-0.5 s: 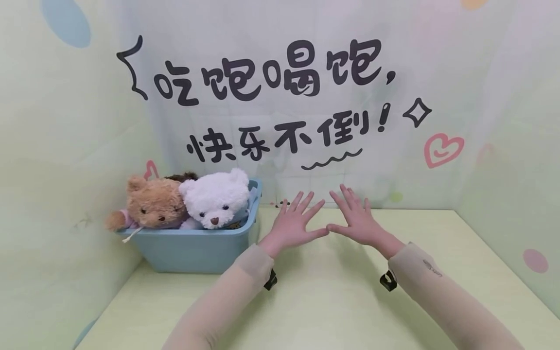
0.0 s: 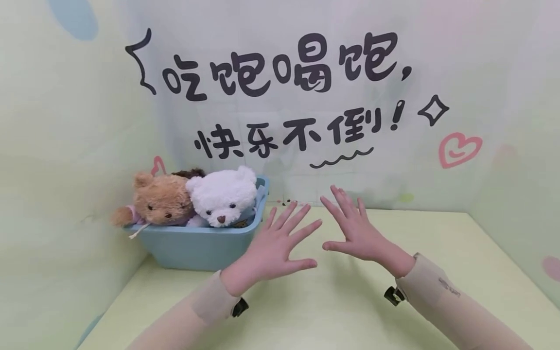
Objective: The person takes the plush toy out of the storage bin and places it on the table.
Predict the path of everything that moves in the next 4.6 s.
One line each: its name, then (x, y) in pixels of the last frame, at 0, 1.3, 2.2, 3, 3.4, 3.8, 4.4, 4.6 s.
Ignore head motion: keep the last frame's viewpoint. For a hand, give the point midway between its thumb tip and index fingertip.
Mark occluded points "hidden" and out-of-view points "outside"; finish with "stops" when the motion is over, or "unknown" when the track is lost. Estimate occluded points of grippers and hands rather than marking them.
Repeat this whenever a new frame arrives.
white teddy bear in blue hoodie: (222, 205) (222, 205) (224, 204) (227, 202) (230, 189) (239, 176) stops
left hand: (309, 241) (202, 235) stops
right hand: (314, 221) (219, 206) (199, 200) (207, 187) (215, 163) (226, 144) (229, 151) (231, 149)

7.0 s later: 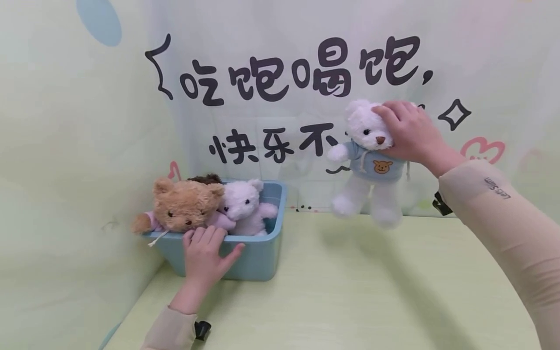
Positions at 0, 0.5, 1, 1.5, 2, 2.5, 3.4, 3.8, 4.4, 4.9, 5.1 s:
white teddy bear in blue hoodie: (373, 160) (394, 172) (402, 191) (400, 203) (399, 204) (397, 201) (392, 206) (372, 208) stops
right hand: (368, 129) (383, 150) (385, 170) (384, 192) (389, 189) (387, 194) (387, 190) (394, 193) (340, 168) (252, 176) (220, 186)

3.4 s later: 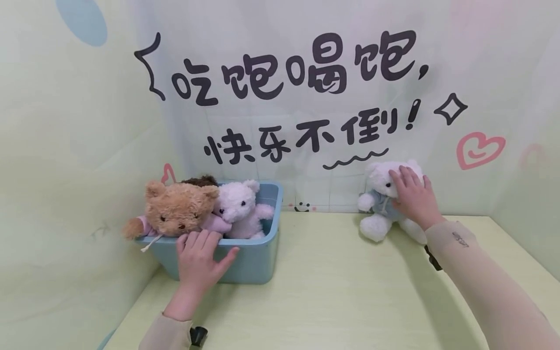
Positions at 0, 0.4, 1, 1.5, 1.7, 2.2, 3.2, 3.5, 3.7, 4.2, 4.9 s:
white teddy bear in blue hoodie: (394, 203) (367, 205) stops
tan teddy bear in pink hoodie: (178, 215) (178, 215) (178, 215) (178, 215) (178, 215) (178, 215) (180, 212) (178, 212) (178, 213) (182, 209) (210, 164)
right hand: (384, 187) (391, 189) (338, 165) (248, 176) (217, 188) (171, 206) (163, 206) (156, 200) (156, 202) (164, 188) (196, 134)

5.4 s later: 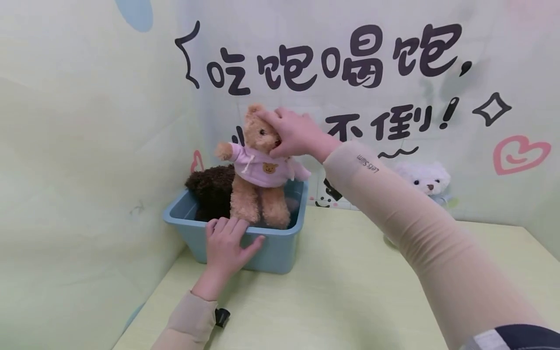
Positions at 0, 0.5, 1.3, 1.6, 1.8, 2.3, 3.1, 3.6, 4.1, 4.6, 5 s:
tan teddy bear in pink hoodie: (263, 164) (264, 165) (262, 163) (265, 153) (271, 145) (295, 130) (342, 141) (352, 157) (349, 171) (346, 185) (344, 193)
right hand: (254, 132) (259, 136) (250, 133) (250, 123) (258, 114) (282, 96) (326, 109) (336, 128) (334, 145) (331, 161) (329, 170)

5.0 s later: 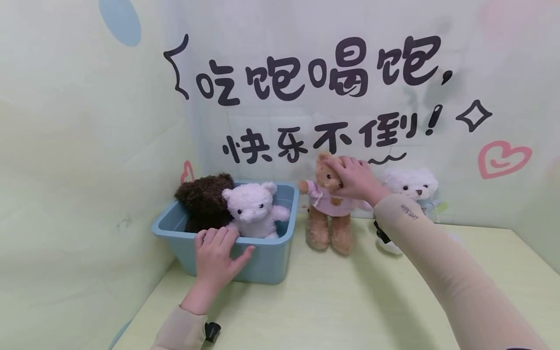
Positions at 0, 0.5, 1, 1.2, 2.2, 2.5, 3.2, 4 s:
tan teddy bear in pink hoodie: (332, 199) (334, 206) (334, 204) (333, 204) (351, 217) stops
right hand: (319, 177) (317, 191) (317, 189) (318, 190) (305, 180) (277, 179) (237, 199) (240, 212)

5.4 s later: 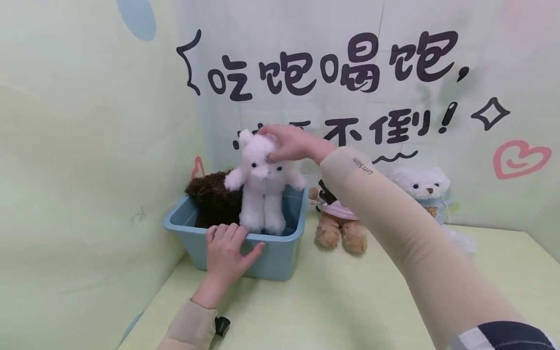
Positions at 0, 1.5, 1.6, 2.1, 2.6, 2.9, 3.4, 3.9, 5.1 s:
plain pale pink teddy bear: (263, 182) (267, 170) (266, 170) (270, 166) (277, 151) (283, 141) (309, 131) (340, 143) (410, 183)
right hand: (256, 148) (255, 145) (256, 144) (261, 138) (270, 120) (279, 109) (304, 96) (332, 104) (401, 142)

